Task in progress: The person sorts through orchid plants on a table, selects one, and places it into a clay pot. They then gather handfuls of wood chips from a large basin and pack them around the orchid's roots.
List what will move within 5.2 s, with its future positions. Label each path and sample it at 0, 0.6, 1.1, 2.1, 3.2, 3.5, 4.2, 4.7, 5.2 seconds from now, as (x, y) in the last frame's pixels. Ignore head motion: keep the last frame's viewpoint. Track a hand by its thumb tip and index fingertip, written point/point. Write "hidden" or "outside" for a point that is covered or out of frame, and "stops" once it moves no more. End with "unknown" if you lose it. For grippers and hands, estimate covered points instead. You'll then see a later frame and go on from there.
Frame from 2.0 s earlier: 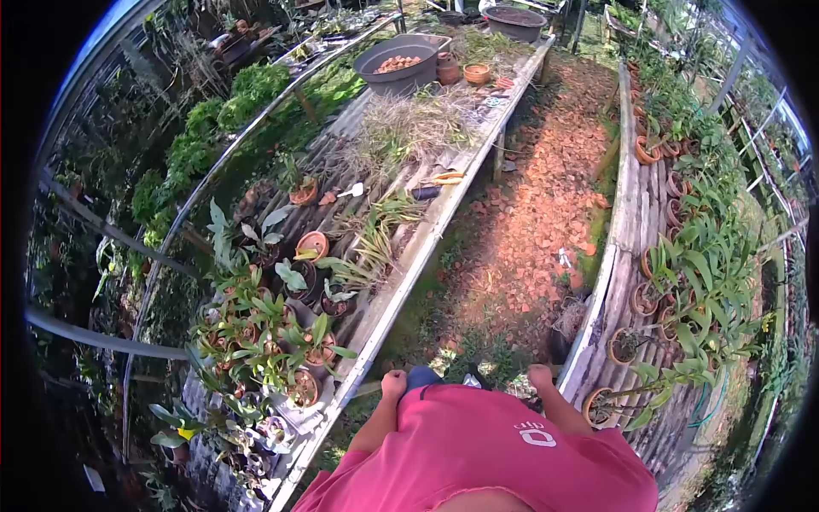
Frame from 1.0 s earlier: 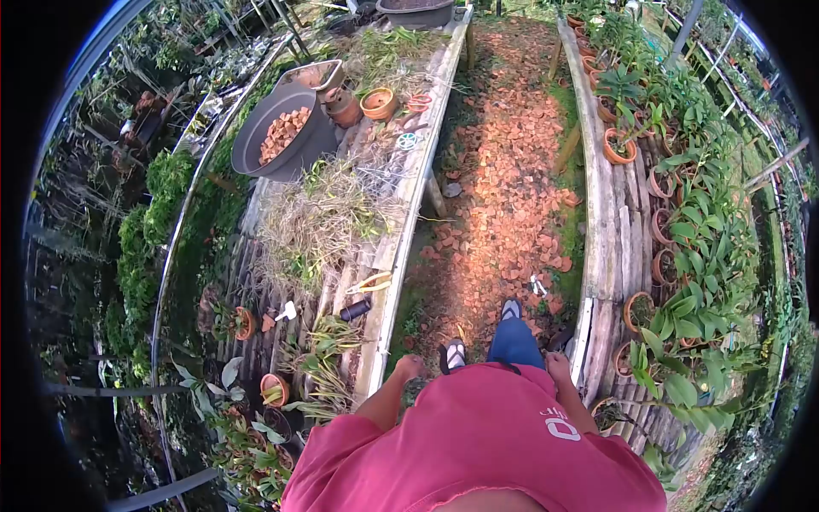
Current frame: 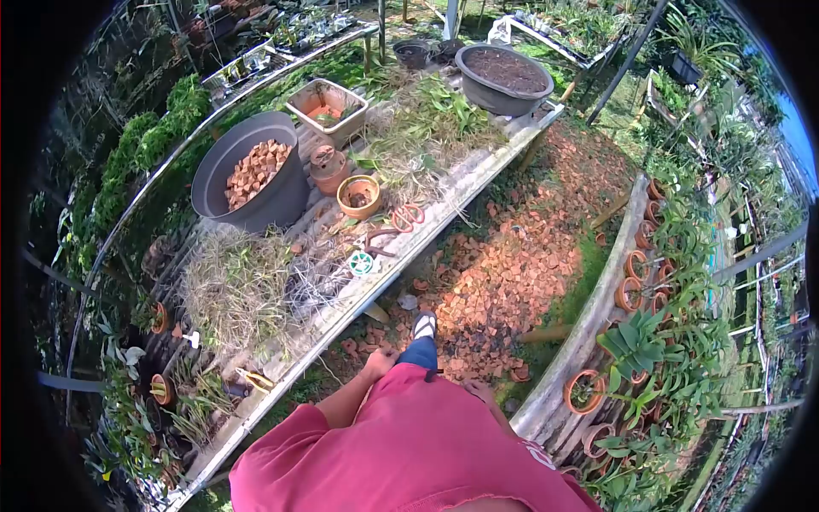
bunch of green orchid plants: hidden hidden hidden hidden (477, 77) (474, 79) (464, 85) (465, 93) (463, 93)
left hand: (398, 355)/(396, 355) (453, 226)/(450, 227) (496, 181)/(495, 184) (498, 116)/(479, 109) (489, 84)/(483, 82) (487, 84)/(474, 80) (471, 93)/(468, 96) (473, 100)/(469, 103) (472, 99)/(469, 104)
right hand: (470, 382)/(465, 386) (533, 259)/(527, 260) (536, 181)/(531, 184) (539, 117)/(535, 118) (508, 94)/(502, 97) (496, 91)/(487, 87) (488, 98)/(481, 93) (491, 119)/(497, 115) (486, 99)/(486, 96)

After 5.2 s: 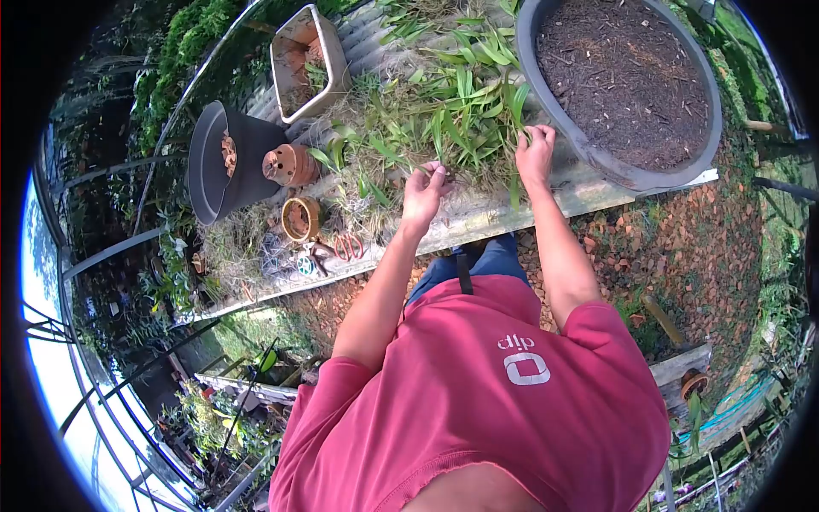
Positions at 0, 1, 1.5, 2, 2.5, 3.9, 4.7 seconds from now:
bunch of green orchid plants: (438, 141) (467, 112) (418, 108) (363, 135) (366, 131) (361, 136) (309, 155)
left hand: (440, 168)/(440, 166) (432, 156)/(434, 155) (363, 162)/(388, 138) (362, 173)/(364, 153) (334, 170)/(336, 161) (360, 177)/(363, 166) (312, 164)/(311, 150)
right hand: (520, 136)/(527, 127) (512, 107)/(525, 100) (443, 126)/(448, 116) (383, 147)/(383, 141) (397, 136)/(409, 125) (368, 154)/(370, 144) (389, 136)/(400, 106)

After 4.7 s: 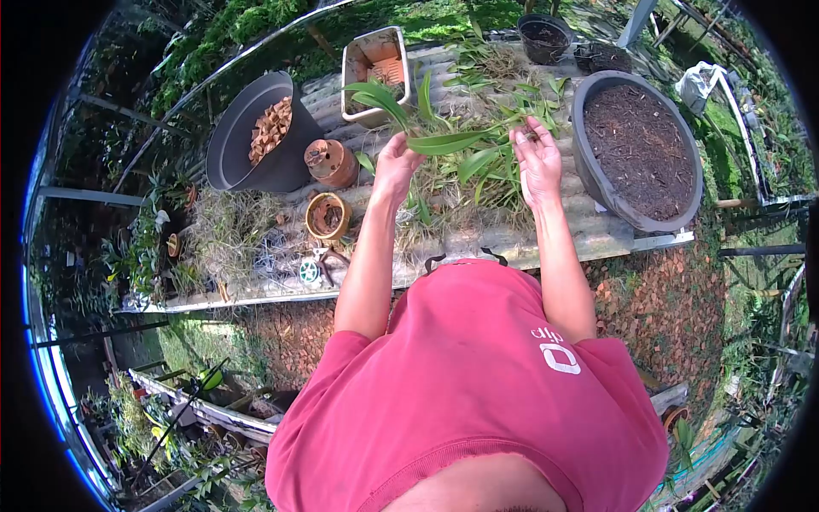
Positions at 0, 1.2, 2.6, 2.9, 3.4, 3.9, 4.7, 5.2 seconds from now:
bunch of green orchid plants: (429, 131) (421, 114) (474, 124) (458, 129) (436, 134) (453, 154) (505, 142) (478, 146)
left hand: (421, 142)/(419, 131) (433, 143)/(432, 131) (461, 174)/(462, 146) (468, 183)/(454, 152) (439, 181)/(444, 156) (442, 180)/(458, 167) (526, 184)/(524, 177) (511, 176)/(505, 173)
right hand: (520, 136)/(527, 120) (510, 148)/(518, 147) (479, 166)/(490, 158) (467, 170)/(486, 144) (439, 179)/(441, 155) (452, 195)/(455, 178) (545, 188)/(537, 161) (559, 199)/(570, 188)

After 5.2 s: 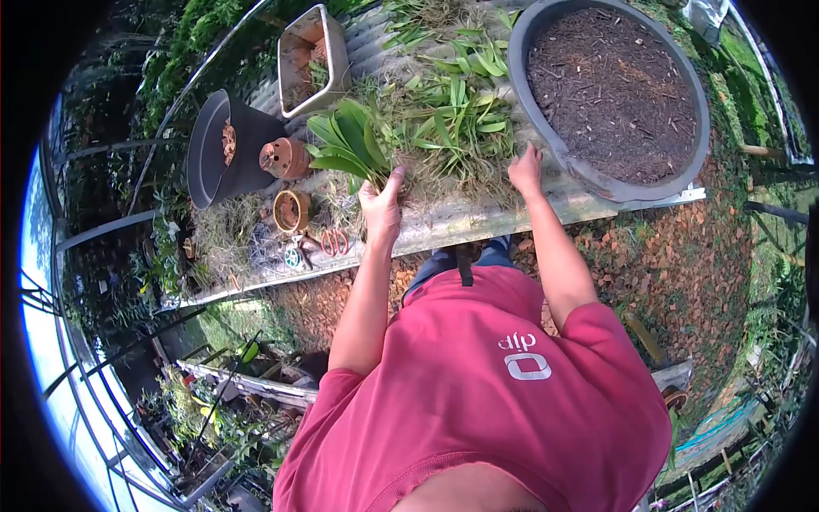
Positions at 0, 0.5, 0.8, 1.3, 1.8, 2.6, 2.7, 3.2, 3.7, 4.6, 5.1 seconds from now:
bunch of green orchid plants: (354, 147) (357, 164) (353, 162) (311, 194) (266, 206) (254, 207) (260, 199) (341, 161) (333, 150) (276, 183) (225, 220)
left hand: (400, 169)/(397, 165) (403, 185)/(402, 182) (400, 181)/(399, 178) (352, 197)/(356, 193) (284, 219)/(295, 208) (262, 243)/(265, 231) (265, 239)/(269, 226) (339, 203)/(347, 194) (349, 180)/(352, 173) (295, 210)/(297, 196) (244, 242)/(244, 232)
right hand: (513, 159)/(528, 144) (500, 144)/(505, 142) (488, 120)/(490, 114) (425, 70)/(418, 68) (291, 159)/(288, 165) (277, 235)/(284, 214) (287, 230)/(290, 209) (356, 188)/(367, 174) (494, 153)/(499, 153) (319, 202)/(320, 186) (251, 239)/(252, 228)

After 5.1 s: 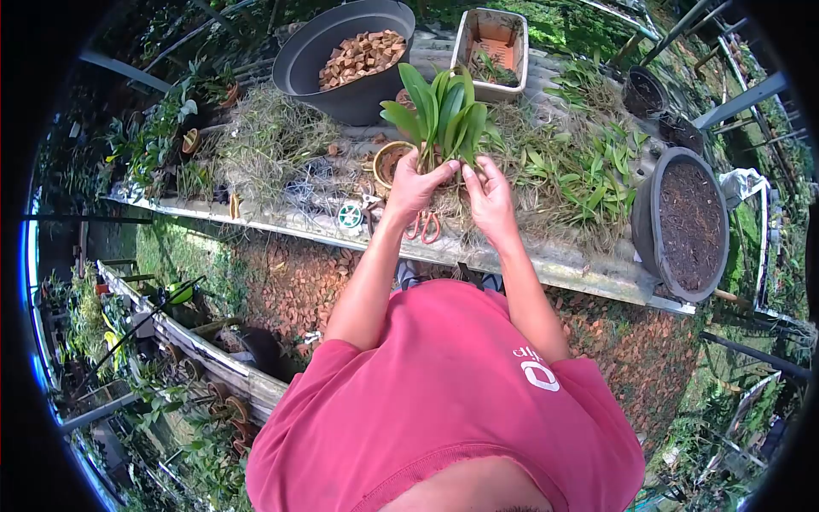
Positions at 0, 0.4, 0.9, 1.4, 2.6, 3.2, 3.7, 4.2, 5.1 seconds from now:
bunch of green orchid plants: (438, 123) (387, 137) (353, 138) (314, 149) (422, 137) (411, 171) (421, 170) (396, 175) (407, 168)
left hand: (455, 166)/(453, 154) (387, 167)/(386, 156) (357, 163)/(329, 144) (328, 166)/(325, 159) (402, 148)/(398, 136) (385, 172)/(387, 161) (397, 172)/(397, 172) (380, 170)/(385, 162) (388, 170)/(386, 161)
right hand: (465, 169)/(464, 159) (380, 186)/(398, 172) (372, 180)/(387, 171) (362, 202)/(362, 182) (405, 163)/(408, 156) (406, 176)/(409, 172) (401, 178)/(409, 174) (403, 181)/(409, 181) (405, 190)/(406, 179)

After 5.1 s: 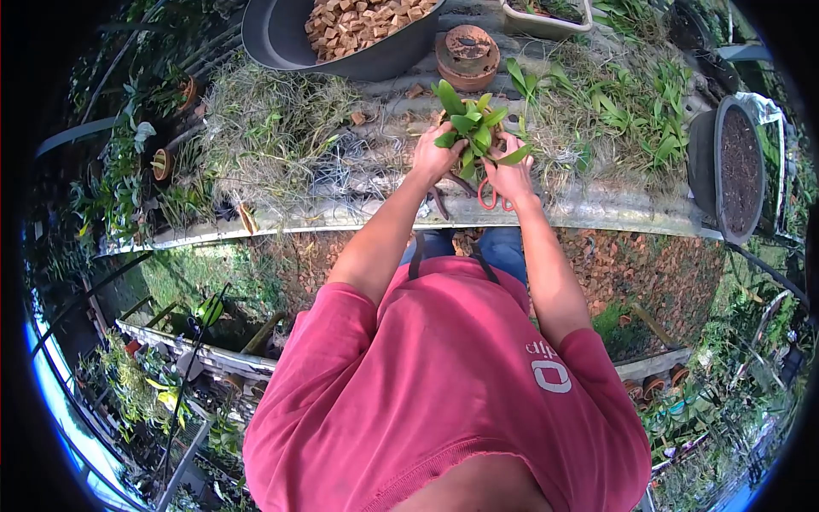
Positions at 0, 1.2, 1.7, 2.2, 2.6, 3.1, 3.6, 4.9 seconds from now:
bunch of green orchid plants: (473, 128) (484, 118) (485, 119) (495, 115) (484, 120) stops
left hand: (463, 142)/(455, 129) (474, 131)/(462, 116) (481, 145)/(464, 116) (474, 155)/(449, 114) (451, 159)/(439, 139) (449, 181)/(441, 169) (362, 84)/(346, 70) (336, 70)/(329, 74)
right hand: (489, 162)/(485, 148) (510, 165)/(514, 142) (487, 156)/(484, 124) (483, 149)/(482, 122) (489, 156)/(488, 135) (511, 157)/(516, 141) (480, 64)/(478, 54) (366, 11)/(394, 23)

